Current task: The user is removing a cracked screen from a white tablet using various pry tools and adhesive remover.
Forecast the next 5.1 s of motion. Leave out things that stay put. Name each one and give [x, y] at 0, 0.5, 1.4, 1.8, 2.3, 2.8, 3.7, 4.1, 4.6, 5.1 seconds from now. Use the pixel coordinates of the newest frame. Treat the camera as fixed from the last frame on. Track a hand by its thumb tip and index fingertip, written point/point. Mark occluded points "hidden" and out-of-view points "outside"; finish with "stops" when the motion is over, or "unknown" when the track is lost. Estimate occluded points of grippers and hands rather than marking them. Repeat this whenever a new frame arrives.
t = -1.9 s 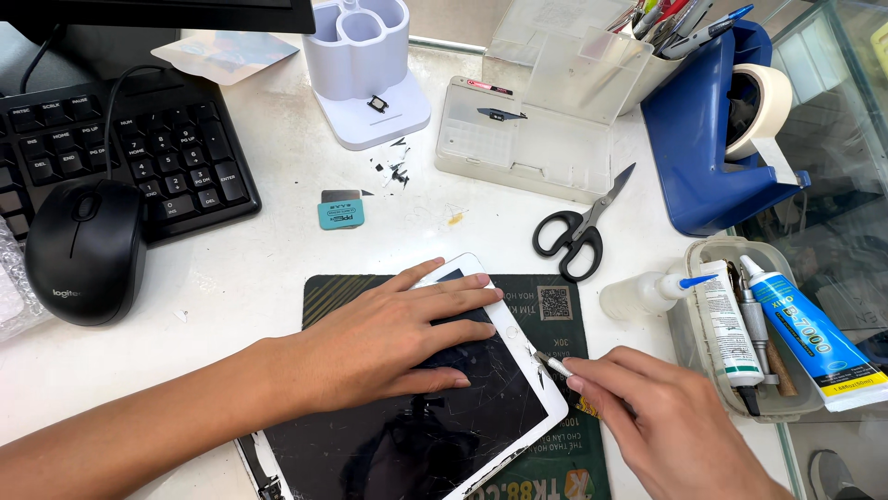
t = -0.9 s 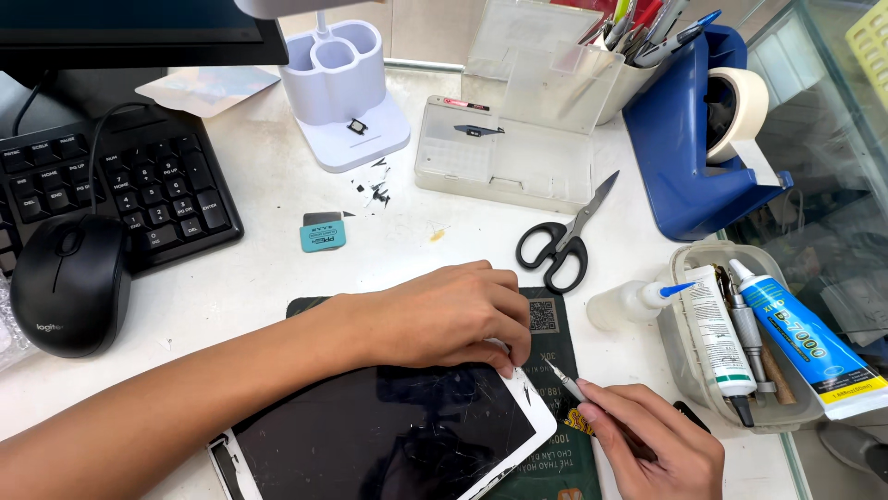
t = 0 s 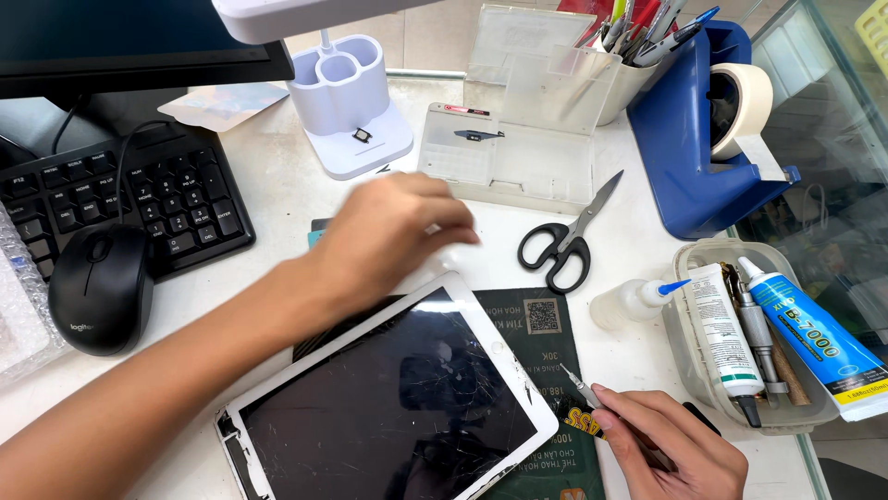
slim silver precision pry tool: [590, 396] [596, 398] [605, 398] [605, 403] [603, 414] [563, 400] [553, 378] [551, 398] [553, 381] [553, 377]
left hand: [475, 241]/[467, 235] [372, 203]/[389, 190] [512, 493]/[524, 401] [539, 474]/[518, 405] [500, 453]/[533, 354] outside/[483, 324] [515, 497]/[476, 322] outside/[476, 326] outside/[479, 332] [506, 490]/[492, 375]
right hand: [593, 400]/[593, 382] [599, 404]/[596, 385] [607, 408]/[604, 388] [608, 412]/[604, 390] [615, 416]/[602, 394] [551, 403]/[530, 377] [527, 395]/[549, 404] [533, 403]/[545, 407] [536, 395]/[534, 402] [539, 395]/[537, 397]

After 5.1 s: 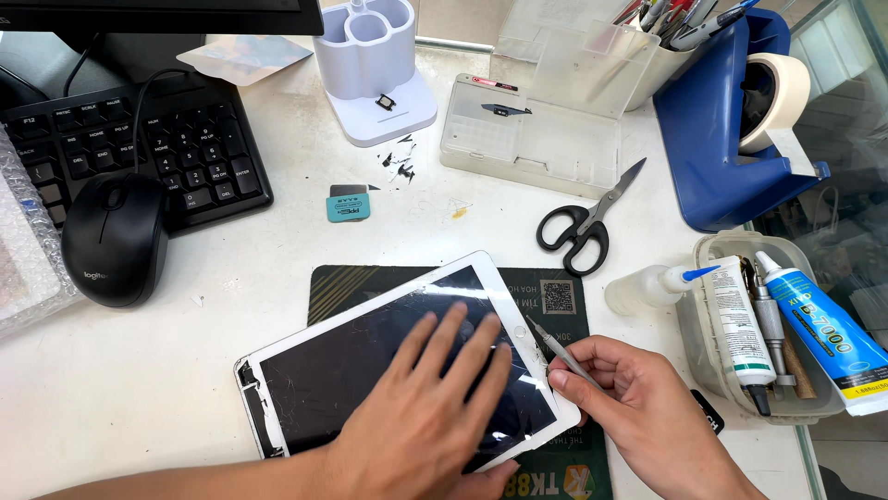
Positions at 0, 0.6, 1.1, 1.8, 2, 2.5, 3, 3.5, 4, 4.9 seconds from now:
white tablet: [407, 375] [412, 390] [434, 399] [418, 414] [410, 403] [408, 393] [428, 365] [453, 352] [480, 373] [469, 375]
cracked white-framed glass screen: [407, 372] [413, 386] [432, 385] [419, 368] [414, 361] [404, 356] [421, 324] [412, 293] [382, 272] hidden
slim silver precision pry tool: [562, 354] [584, 370] [613, 371] [635, 351] [630, 346] [626, 349] [623, 334] [622, 349] [616, 357] [618, 366]
left hand: [513, 459]/[505, 347] [530, 466]/[508, 434] [548, 441]/[532, 428] [528, 385]/[512, 390] [526, 390]/[514, 373] [554, 388]/[550, 409] [569, 394]/[567, 416] [533, 360]/[554, 381] [497, 350]/[550, 352] [527, 342]/[577, 337]
right hand: [547, 371]/[544, 373] [572, 387]/[560, 386] [599, 410]/[574, 359] [622, 376]/[597, 311] [619, 379]/[581, 319] [611, 383]/[572, 321] [597, 371]/[567, 334] [593, 372]/[580, 383] [588, 383]/[571, 382] [588, 378]/[578, 377]

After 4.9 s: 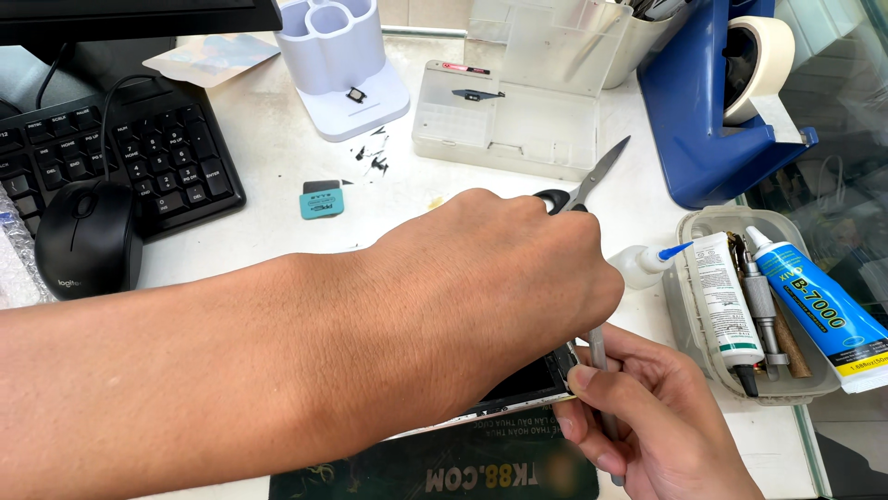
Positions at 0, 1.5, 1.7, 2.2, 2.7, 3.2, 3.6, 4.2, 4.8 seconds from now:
white tablet: [444, 368] [433, 377] [431, 377] [397, 375] [397, 384] [386, 421] [379, 366] [396, 371] [398, 358]
cracked white-framed glass screen: hidden [344, 267] [320, 266] hidden hidden hidden [345, 317] [391, 361] [397, 337]
slim silver precision pry tool: [598, 353] [588, 387] [588, 385] [637, 315] [634, 309] [629, 315] [608, 378] [558, 417] [569, 414]
left hand: [491, 331]/[542, 324] [441, 394]/[500, 374] [440, 389]/[502, 369] [469, 232]/[517, 245] [458, 233]/[508, 249] [544, 269]/[563, 280] [542, 352]/[559, 255] [554, 433]/[543, 375] [521, 434]/[537, 386]
right hand: [567, 366]/[558, 366] [554, 405]/[538, 401] [554, 405]/[536, 393] [614, 347]/[568, 293] [614, 341]/[557, 294] [604, 332]/[588, 364] [578, 384]/[559, 379] [545, 419]/[517, 418] [548, 417]/[535, 432]

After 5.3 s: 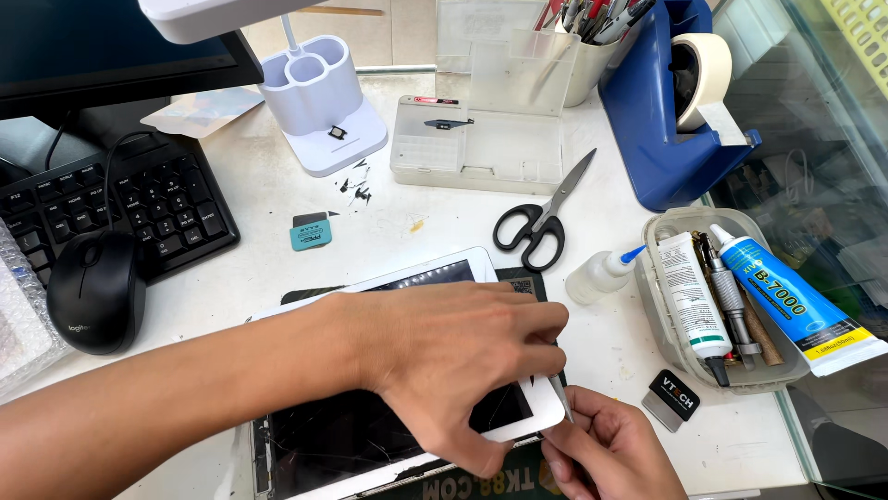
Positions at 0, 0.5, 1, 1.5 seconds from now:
white tablet: [400, 403] [410, 395] [411, 397] [413, 388]
cracked white-framed glass screen: [395, 382] [404, 379] [375, 382] [330, 303]
slim silver precision pry tool: [562, 396] [576, 385] [582, 386] [584, 384]
left hand: [494, 454]/[509, 379] [517, 439]/[520, 362] [522, 384]/[515, 332] [503, 277]/[493, 267]
right hand: [538, 412]/[539, 433] [553, 403]/[539, 412] [557, 403]/[556, 416] [562, 404]/[560, 415]

